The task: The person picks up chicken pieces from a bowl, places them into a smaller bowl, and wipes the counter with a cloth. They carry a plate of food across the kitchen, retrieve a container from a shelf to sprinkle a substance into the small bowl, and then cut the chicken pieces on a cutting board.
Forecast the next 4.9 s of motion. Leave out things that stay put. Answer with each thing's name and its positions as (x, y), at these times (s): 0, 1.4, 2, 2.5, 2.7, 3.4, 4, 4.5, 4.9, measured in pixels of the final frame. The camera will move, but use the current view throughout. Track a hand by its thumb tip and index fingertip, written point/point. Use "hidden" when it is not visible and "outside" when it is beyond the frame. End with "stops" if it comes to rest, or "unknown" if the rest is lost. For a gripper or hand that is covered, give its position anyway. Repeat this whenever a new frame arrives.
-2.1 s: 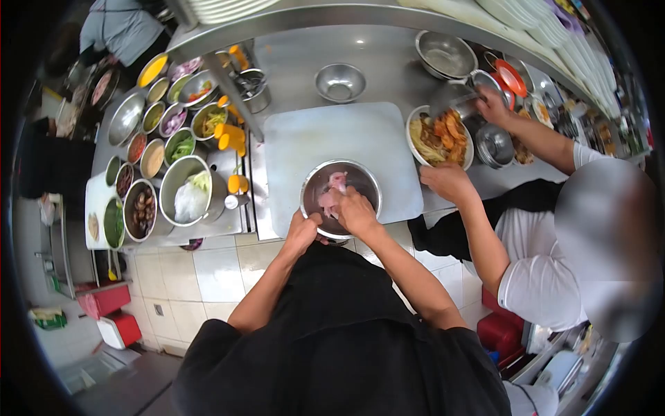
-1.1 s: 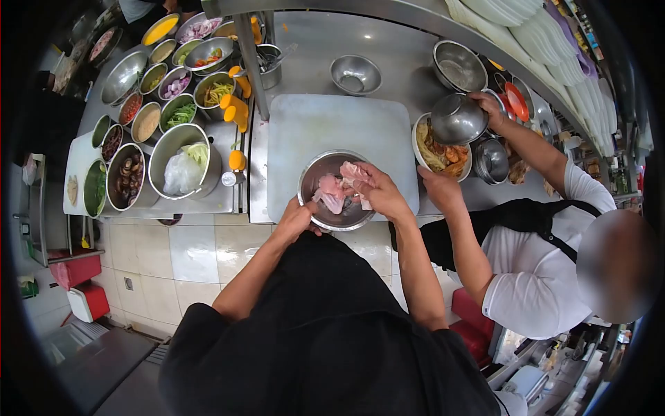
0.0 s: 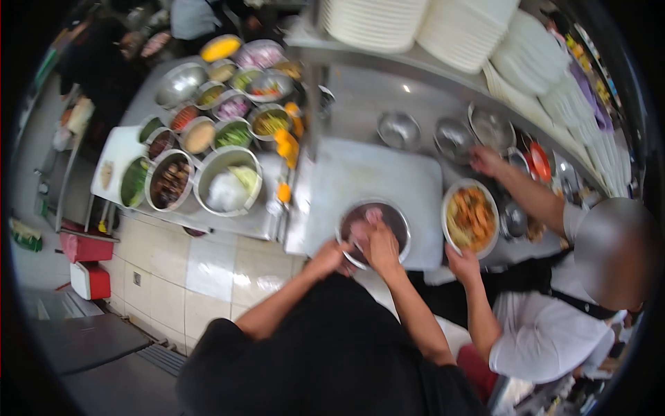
small steel bowl: (373, 233) (370, 233) (434, 263) (488, 294) (496, 301) (504, 322) (462, 322) (280, 312) (222, 293)
raw chicken wing: (361, 231) (357, 233) (414, 254) (468, 291) (468, 291) (472, 313) (432, 308) (297, 276) (260, 269)
raw chicken drumstick piece: (374, 216) (368, 219) (368, 219) (487, 289) (132, 149) stops
left hand: (351, 243)/(353, 247) (348, 248)/(354, 247) (410, 265)/(412, 263) (473, 297)/(473, 295) (484, 306)/(484, 302) (496, 321)/(490, 325) (445, 325)/(442, 329) (266, 332)/(270, 323) (211, 318)/(216, 308)
right hand: (366, 239)/(365, 225) (380, 238)/(381, 236) (440, 262)/(449, 248) (506, 300)/(511, 291) (518, 310)/(520, 306) (488, 323)/(494, 314) (450, 321)/(453, 311) (275, 315)/(274, 297) (211, 291)/(207, 282)

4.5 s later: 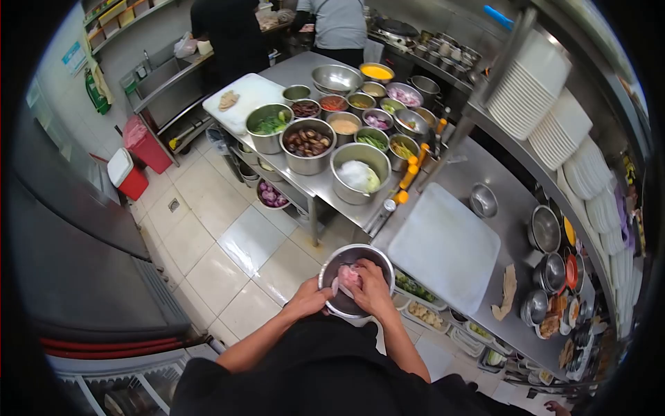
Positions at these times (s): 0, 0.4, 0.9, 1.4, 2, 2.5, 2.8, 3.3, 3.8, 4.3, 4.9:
small steel bowl: (356, 281) (317, 240) (298, 167) (236, 112) (260, 96) stops
raw chicken wing: (350, 278) (320, 256) (262, 104) stops
left hand: (334, 291)/(337, 288) (292, 254)/(299, 250) (271, 175)/(278, 176) (220, 120)/(225, 122) (248, 91)/(249, 95) (250, 92)/(254, 95) (250, 92)/(250, 93) (249, 95)/(248, 95) (249, 93)/(251, 93) stops
right hand: (349, 281)/(356, 267) (317, 230)/(319, 221) (345, 151)/(348, 152) (302, 105)/(303, 105) (280, 99)/(285, 98) (294, 69)/(297, 66) (333, 51)/(334, 46) (345, 46)/(346, 48) (345, 40)/(344, 41) (311, 51)/(313, 46) (318, 44)/(321, 41)

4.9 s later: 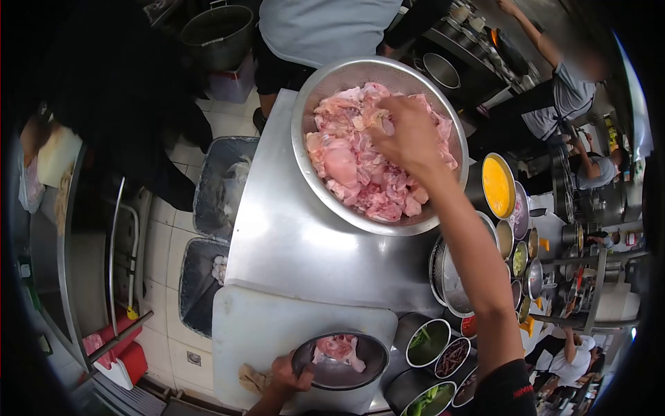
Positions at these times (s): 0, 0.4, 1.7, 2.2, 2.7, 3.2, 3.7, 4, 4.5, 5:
pink raw chicken strip: hidden hidden (405, 107) (446, 122) (416, 104) hidden hidden hidden hidden hidden
chicken piece with yellowish skin: (427, 184) (427, 184) (427, 184) (427, 184) (427, 184) (433, 154) (418, 110) stops
bony raw chicken piece: hidden hidden hidden hidden hidden hidden (424, 178) (424, 165) (445, 147) (449, 144)
left hand: (307, 365)/(308, 349) (306, 365)/(307, 355) (306, 366)/(309, 353) (307, 366)/(310, 353) (307, 366)/(310, 354) (307, 365)/(309, 361) (306, 365)/(306, 363) (310, 363)/(307, 366) (310, 364)/(311, 354) (307, 365)/(309, 354)
right hand: (382, 126)/(385, 109) (350, 108)/(356, 101) (408, 124)/(407, 106) (453, 119)/(455, 107) (447, 122)/(444, 99) (435, 163)/(431, 148) (430, 175)/(429, 163) (418, 184)/(419, 176) (454, 133)/(449, 119) (409, 189)/(394, 173)

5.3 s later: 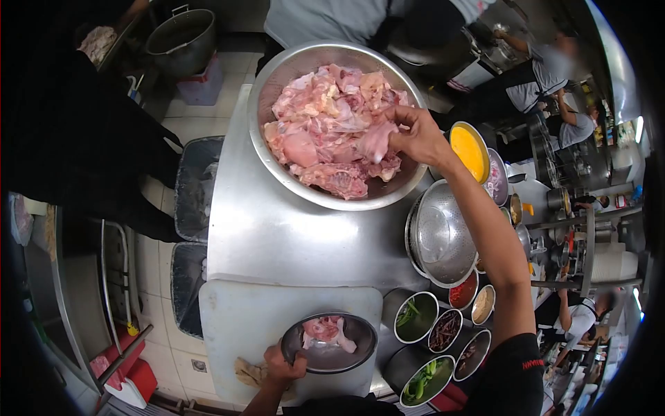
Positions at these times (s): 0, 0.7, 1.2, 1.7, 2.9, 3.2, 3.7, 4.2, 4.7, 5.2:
pale raw chicken piece: (378, 140) (434, 103) (412, 80) (332, 156) hidden hidden hidden hidden hidden hidden
chicken piece with white skin: hidden hidden hidden hidden (369, 142) (376, 140) (384, 139) (387, 163) stops
right hand: (386, 139)/(378, 124) (445, 77)/(416, 84) (400, 88)/(405, 75) (339, 161)/(335, 145) (375, 131)/(356, 147) (379, 140)/(370, 140) (390, 143)/(384, 134) (404, 142)/(403, 137) (390, 229)/(391, 219) (338, 329)/(336, 319)

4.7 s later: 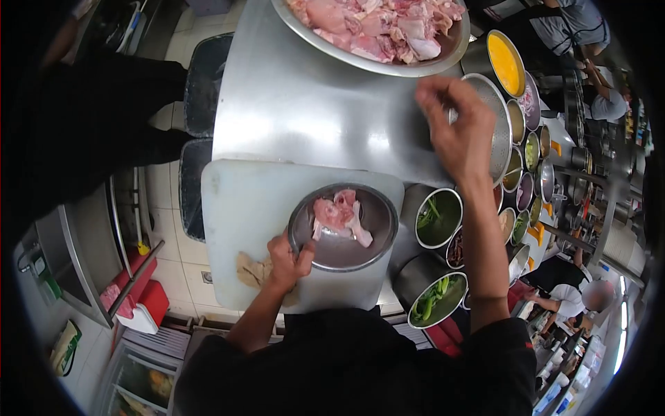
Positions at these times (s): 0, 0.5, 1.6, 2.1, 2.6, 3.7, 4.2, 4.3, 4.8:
small steel bowl: (343, 228) (343, 225) (352, 222) (352, 222) (352, 222) (352, 222) (352, 222) (348, 225) (307, 221)
raw chicken wing: (331, 214) (333, 219) (459, 283) (489, 329) (490, 332) (399, 342) (339, 290) stops
steel cleaver: hidden hidden hidden (528, 289) (531, 262) (322, 408) (244, 295) (248, 287) (323, 309)
left hand: (308, 241)/(306, 233) (316, 238)/(310, 224) (323, 262)/(305, 228) (530, 287)/(534, 278) (525, 269)/(527, 263) outside (243, 334)/(237, 322) (257, 326)/(253, 315) (305, 351)/(307, 346)
right hand: (426, 92)/(427, 82) (355, 218)/(353, 205) (471, 280)/(467, 269) (494, 330)/(493, 326) (493, 336)/(494, 331) (410, 335)/(400, 332) (364, 270)/(372, 254) (372, 247)/(374, 232) (353, 290)/(364, 277)

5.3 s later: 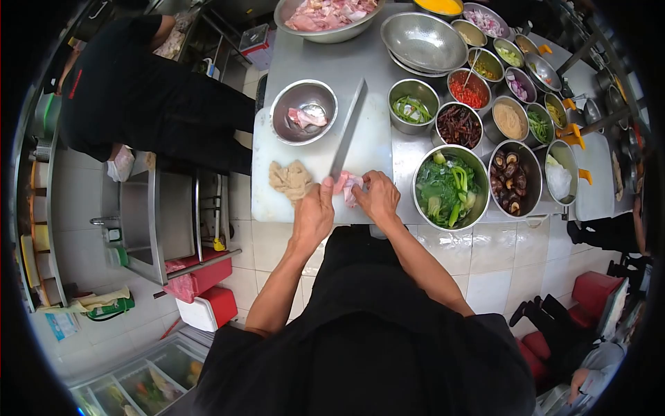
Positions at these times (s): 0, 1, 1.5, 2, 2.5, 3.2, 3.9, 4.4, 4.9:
raw chicken wing: (350, 187) (363, 214) (372, 188) stops
steel cleaver: (346, 135) (348, 139) (265, 119) (271, 170) (348, 137) (607, 157) (612, 192) (580, 200) hidden
small pink chicken chunk: hidden (348, 170) (338, 84) (327, 9) hidden hidden hidden hidden hidden
left hand: (328, 176)/(326, 196) (334, 165)/(331, 185) (260, 166)/(277, 193) (247, 200)/(244, 216) (295, 171)/(298, 163) (610, 141)/(601, 154) (615, 191)/(615, 194) (593, 187)/(593, 193) (608, 193)/(604, 193)
right hand: (357, 186)/(366, 179) (360, 203)/(359, 195) (333, 182)/(324, 173) (323, 24)/(327, 12) (456, 17)/(457, 18) (564, 280)/(562, 282) (533, 307)/(533, 309) (530, 298)/(532, 298) (566, 251)/(569, 246)

